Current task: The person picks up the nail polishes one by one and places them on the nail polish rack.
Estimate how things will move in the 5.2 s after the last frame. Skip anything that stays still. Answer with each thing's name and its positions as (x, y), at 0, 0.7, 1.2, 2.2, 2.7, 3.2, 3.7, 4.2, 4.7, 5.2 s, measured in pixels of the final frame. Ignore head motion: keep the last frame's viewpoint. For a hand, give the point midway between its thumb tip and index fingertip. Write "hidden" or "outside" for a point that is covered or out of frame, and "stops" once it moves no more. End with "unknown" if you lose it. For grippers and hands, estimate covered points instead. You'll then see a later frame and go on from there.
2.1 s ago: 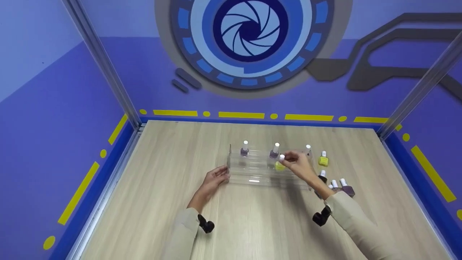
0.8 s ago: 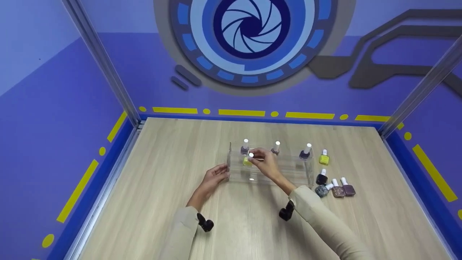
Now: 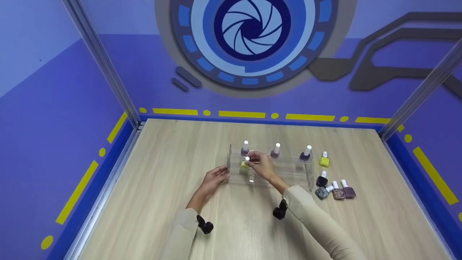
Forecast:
yellow nail polish bottle: (324, 160) (324, 160) (324, 160) (324, 160) (324, 160) (324, 159) (323, 162) (322, 163) (327, 163) (335, 165)
right hand: (249, 163) (253, 161) (296, 140) (341, 154) (334, 157) (327, 159) (325, 163) (323, 163) (330, 163) (338, 163)

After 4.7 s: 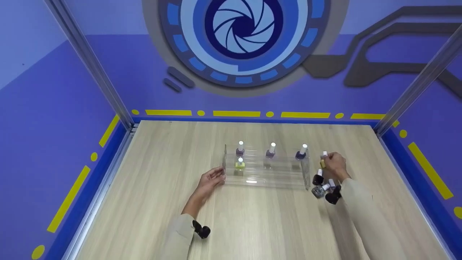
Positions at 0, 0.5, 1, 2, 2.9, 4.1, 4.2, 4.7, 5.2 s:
yellow nail polish bottle: (323, 161) (330, 163) (340, 158) (331, 148) (305, 149) (277, 162) (276, 162) (271, 165) (271, 166)
right hand: (327, 161) (334, 160) (345, 157) (336, 146) (309, 147) (281, 162) (280, 163) (275, 166) (276, 165)

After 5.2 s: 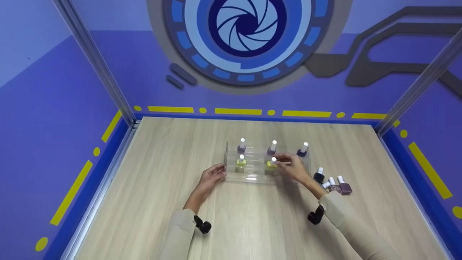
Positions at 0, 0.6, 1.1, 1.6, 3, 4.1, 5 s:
plum purple nail polish bottle: (344, 186) (344, 186) (344, 186) (344, 186) (346, 176) (322, 167) (307, 163)
right hand: (277, 162) (318, 163) (345, 174) (342, 184) (346, 172) (325, 166) (310, 162)

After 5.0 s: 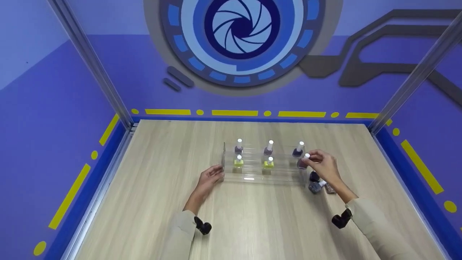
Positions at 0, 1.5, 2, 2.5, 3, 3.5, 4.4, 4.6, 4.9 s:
black nail polish bottle: (314, 176) (314, 176) (314, 176) (314, 176) (315, 176) (315, 175) (320, 170) (321, 170) (324, 166)
right hand: (306, 160) (299, 164) (310, 158) (321, 164) (319, 171) (316, 170) (322, 165) (324, 164) (326, 161)

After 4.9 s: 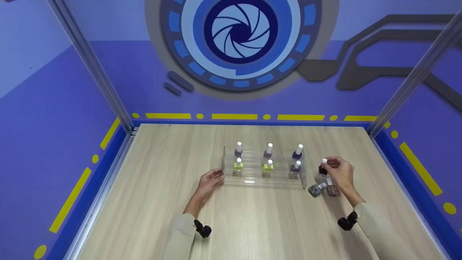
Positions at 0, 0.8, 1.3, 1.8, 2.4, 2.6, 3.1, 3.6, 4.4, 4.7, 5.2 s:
black nail polish bottle: (323, 168) (318, 162) (303, 161) (284, 165) (267, 167) (261, 169) (248, 172) (241, 175) (235, 175) stops
right hand: (325, 164) (321, 158) (307, 157) (287, 162) (269, 164) (264, 167) (251, 170) (243, 174) (238, 175) (244, 175) (271, 171)

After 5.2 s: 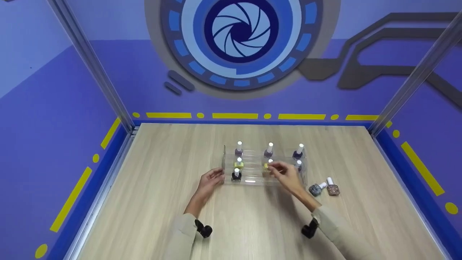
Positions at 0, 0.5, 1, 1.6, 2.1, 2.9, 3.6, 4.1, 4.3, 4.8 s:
copper glitter nail polish bottle: (333, 188) (333, 188) (333, 188) (332, 187) (334, 181) (327, 170) (308, 171) (289, 170) (282, 172) (272, 175)
right hand: (272, 170) (314, 165) (337, 179) (333, 183) (336, 174) (331, 166) (311, 168) (293, 167) (287, 169) (276, 173)

